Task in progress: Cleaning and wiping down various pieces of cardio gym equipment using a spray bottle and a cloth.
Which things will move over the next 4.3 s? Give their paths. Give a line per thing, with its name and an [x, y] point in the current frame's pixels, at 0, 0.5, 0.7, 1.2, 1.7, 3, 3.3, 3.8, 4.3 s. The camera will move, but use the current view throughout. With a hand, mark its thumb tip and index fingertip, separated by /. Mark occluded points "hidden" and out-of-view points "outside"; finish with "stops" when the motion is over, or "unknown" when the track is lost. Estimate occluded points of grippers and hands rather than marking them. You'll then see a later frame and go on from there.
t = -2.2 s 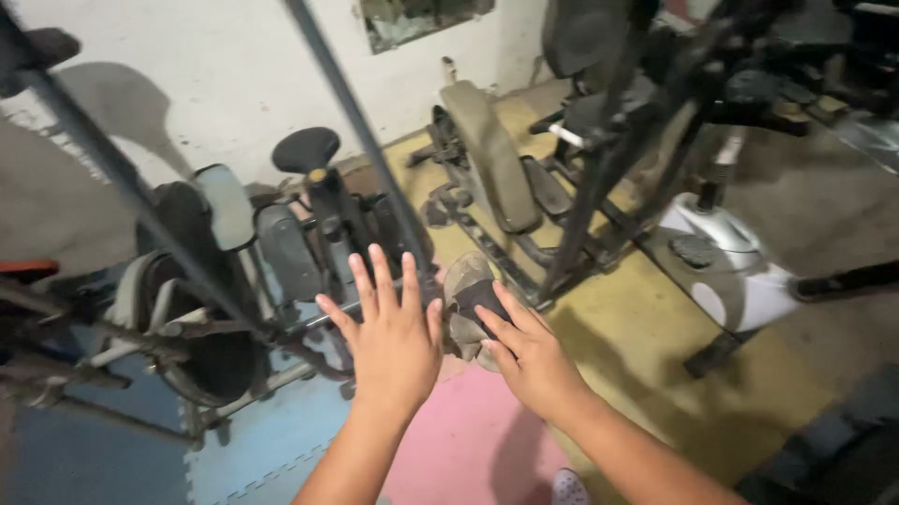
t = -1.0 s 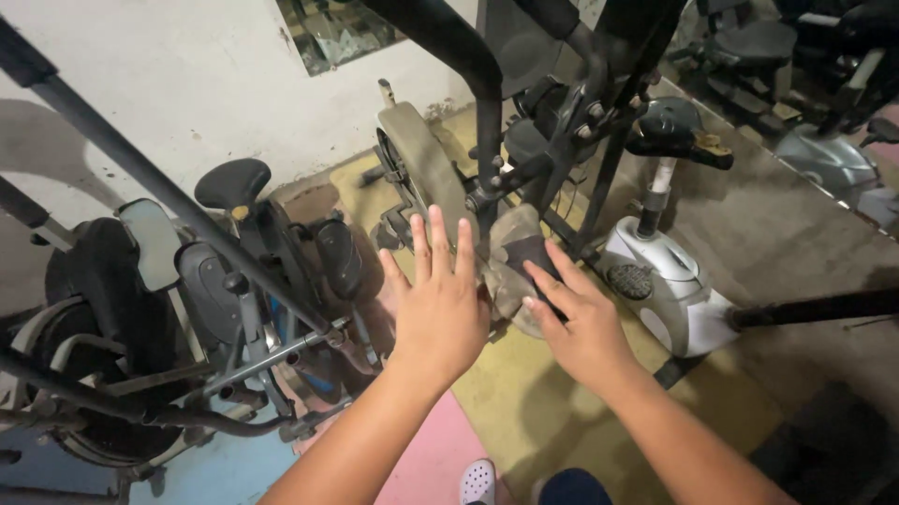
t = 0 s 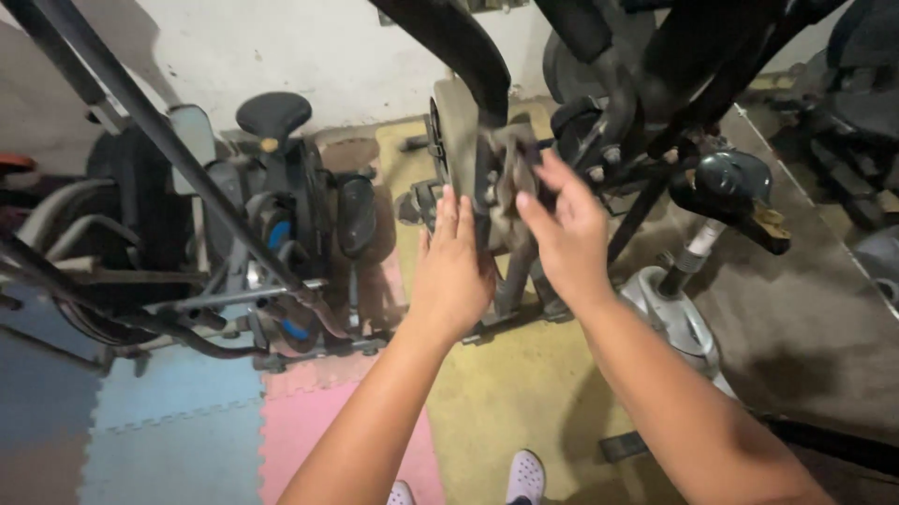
dark purple and beige cleaning cloth: [511, 175] [481, 166] [494, 194] [495, 151] [510, 191] [499, 233] [499, 201] [419, 204] [461, 260]
left hand: [483, 267]/[461, 202] [448, 238]/[441, 192] [449, 242]/[445, 199] [434, 244]/[426, 201] [459, 271]/[456, 223] [450, 274]/[456, 209] [443, 270]/[455, 210] [408, 253]/[399, 199] [406, 262]/[401, 214]
right hand: [515, 200]/[539, 156] [464, 177]/[505, 159] [464, 194]/[493, 178] [493, 173]/[502, 127] [526, 208]/[526, 156] [528, 269]/[515, 210] [493, 240]/[494, 213] [446, 219]/[418, 187] [487, 284]/[466, 244]

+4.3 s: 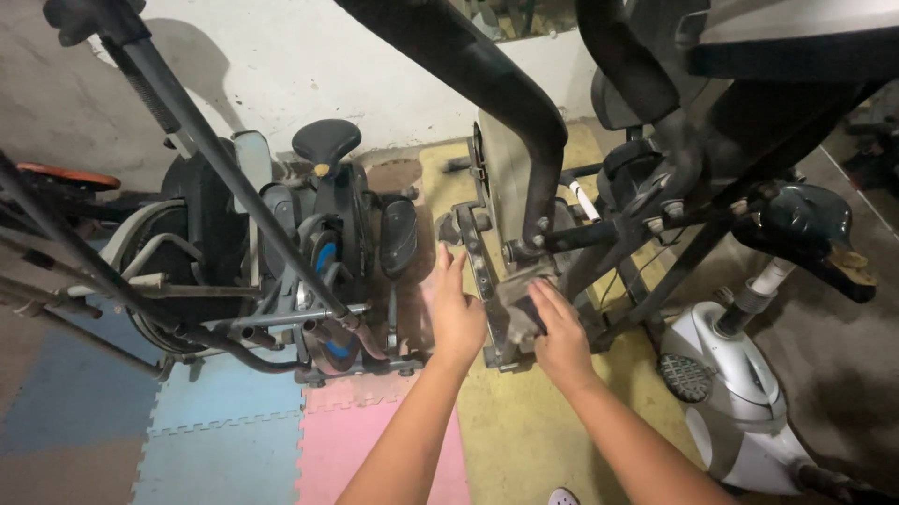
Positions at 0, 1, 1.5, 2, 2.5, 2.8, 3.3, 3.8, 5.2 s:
dark purple and beige cleaning cloth: [523, 302] [557, 240] [546, 295] [549, 167] [559, 143] [547, 186] [555, 286] [636, 365] outside
left hand: [467, 302]/[464, 254] [511, 315]/[508, 249] [497, 313]/[508, 248] [503, 283]/[496, 222] [500, 290]/[495, 233] [511, 281]/[503, 223] [530, 295]/[510, 248] [625, 350]/[630, 335] outside
right hand: [549, 327]/[529, 287] [569, 273]/[566, 227] [556, 318]/[567, 269] [527, 170]/[572, 138] [528, 152]/[585, 97] [523, 197]/[572, 158] [536, 292]/[565, 274] [667, 339]/[660, 311] outside

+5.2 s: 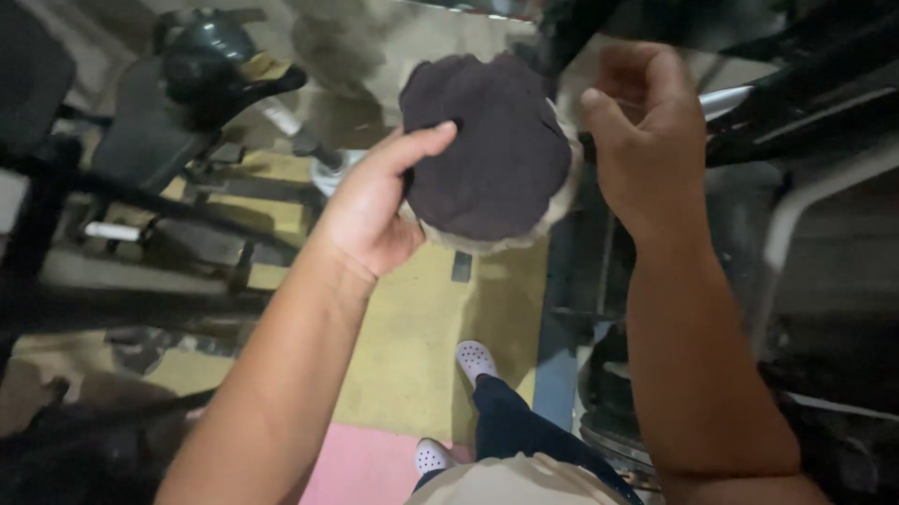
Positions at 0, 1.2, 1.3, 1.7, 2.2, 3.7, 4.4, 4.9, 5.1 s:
dark purple and beige cleaning cloth: [487, 150] [484, 154] [476, 155] [459, 171] [338, 214] outside outside outside outside
translucent spray bottle with white trigger: hidden outside outside [551, 32] [413, 186] outside outside [34, 481] [76, 474]
left hand: [438, 138]/[468, 119] [456, 134]/[477, 125] [448, 138]/[467, 128] [432, 155]/[451, 142] [313, 207]/[333, 190] outside/[117, 481] outside outside outside
right hand: [595, 105]/[617, 57] [573, 44]/outside [556, 50]/outside [526, 108]/[589, 24] [415, 237]/[416, 165] outside outside [18, 482]/outside [66, 484]/outside

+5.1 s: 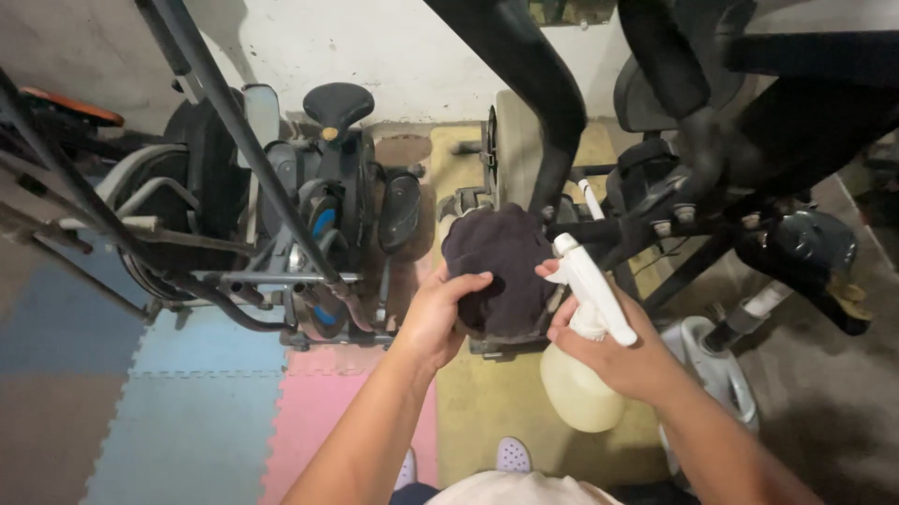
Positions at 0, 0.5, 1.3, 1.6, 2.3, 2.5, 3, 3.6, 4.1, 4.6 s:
dark purple and beige cleaning cloth: [499, 271] [491, 257] [509, 237] [516, 239] [517, 246] [518, 245] [507, 209] [454, 103] [358, 42] [370, 66]
translucent spray bottle with white trigger: [584, 353] [576, 300] [582, 294] [582, 302] [574, 317] [573, 314] [569, 294] [559, 234] [514, 181] [503, 207]
left hand: [487, 276]/[482, 255] [486, 267]/[486, 243] [522, 248]/[515, 219] [524, 249]/[516, 218] [525, 254]/[517, 224] [526, 254]/[519, 225] [524, 223]/[514, 197] [481, 123]/[448, 81] [373, 68]/outside [399, 119]/[379, 66]
right hand: [561, 338]/[549, 269] [548, 273]/[549, 271] [558, 270]/[566, 232] [548, 278]/[555, 232] [547, 292]/[554, 243] [549, 287]/[562, 244] [544, 272]/[556, 212] [523, 202]/[532, 131] [470, 150]/[454, 48] [473, 180]/[466, 97]

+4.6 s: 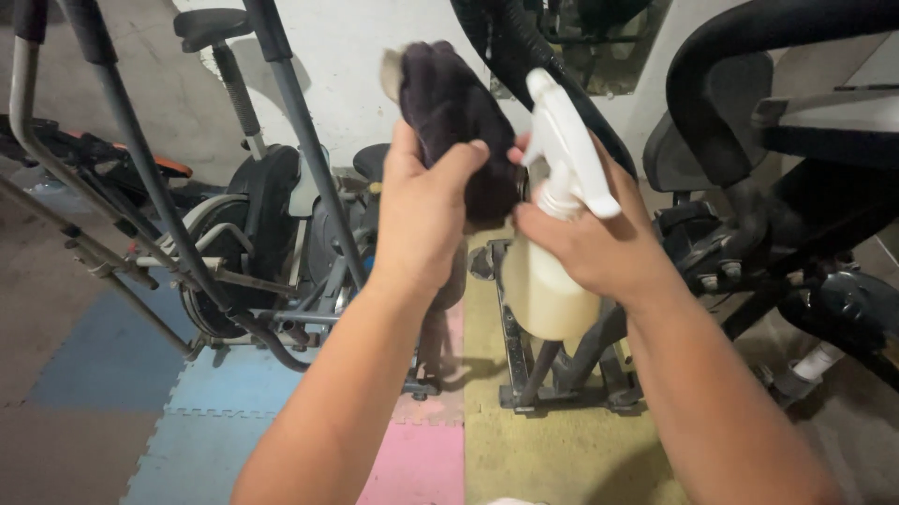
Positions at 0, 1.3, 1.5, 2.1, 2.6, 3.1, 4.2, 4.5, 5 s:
dark purple and beige cleaning cloth: [455, 129] [557, 262] [547, 296] [546, 300] [504, 296] [517, 293] [602, 144] [611, 160] [542, 117]
translucent spray bottle with white trigger: [553, 245] [622, 377] [621, 398] [611, 370] [541, 348] [484, 339] [510, 255] [494, 234] [438, 203]
left hand: [474, 170]/[460, 129] [561, 281]/[550, 253] [550, 311]/[544, 288] [552, 313]/[537, 289] [508, 373]/[528, 311] [512, 398]/[506, 308] [549, 276]/[495, 207] [520, 251]/[486, 189] [465, 195]/[422, 164]
right hand: [529, 222]/[528, 157] [598, 351]/[610, 303] [599, 373]/[606, 331] [584, 346]/[603, 289] [501, 307]/[531, 253] [543, 282]/[547, 220] [573, 163]/[642, 118] [599, 164]/[622, 128] [491, 157]/[547, 83]

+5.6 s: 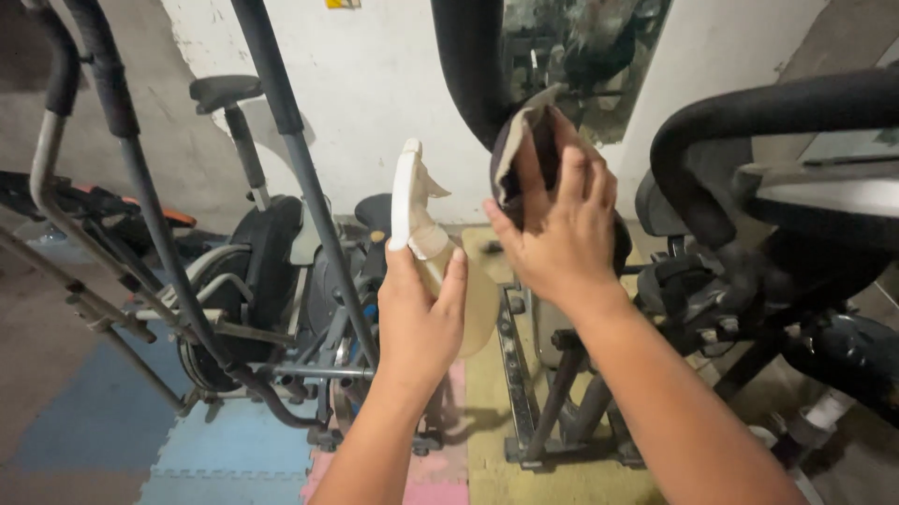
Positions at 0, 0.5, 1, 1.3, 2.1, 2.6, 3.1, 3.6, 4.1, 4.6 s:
dark purple and beige cleaning cloth: [523, 154] [478, 116] [594, 218] [539, 170] [531, 176] [429, 135] [536, 198] [595, 278] [566, 194] [606, 295]
translucent spray bottle with white trigger: [442, 274] [446, 277] [463, 297] [476, 303] [483, 297] [484, 297] [505, 317] [526, 343] [519, 346] [522, 351]
left hand: [457, 260]/[419, 226] [462, 265]/[427, 237] [483, 284]/[446, 263] [490, 295]/[459, 262] [496, 286]/[467, 257] [501, 283]/[473, 259] [518, 308]/[495, 278] [543, 330]/[509, 300] [540, 338]/[505, 309] [538, 347]/[503, 314]
right hand: [489, 204]/[521, 132] [434, 152]/[490, 78] [545, 235]/[604, 194] [500, 192]/[558, 145] [523, 191]/[494, 177] [467, 129]/[416, 97] [502, 203]/[503, 181] [565, 296]/[573, 263] [529, 198]/[568, 150] [571, 290]/[623, 269]

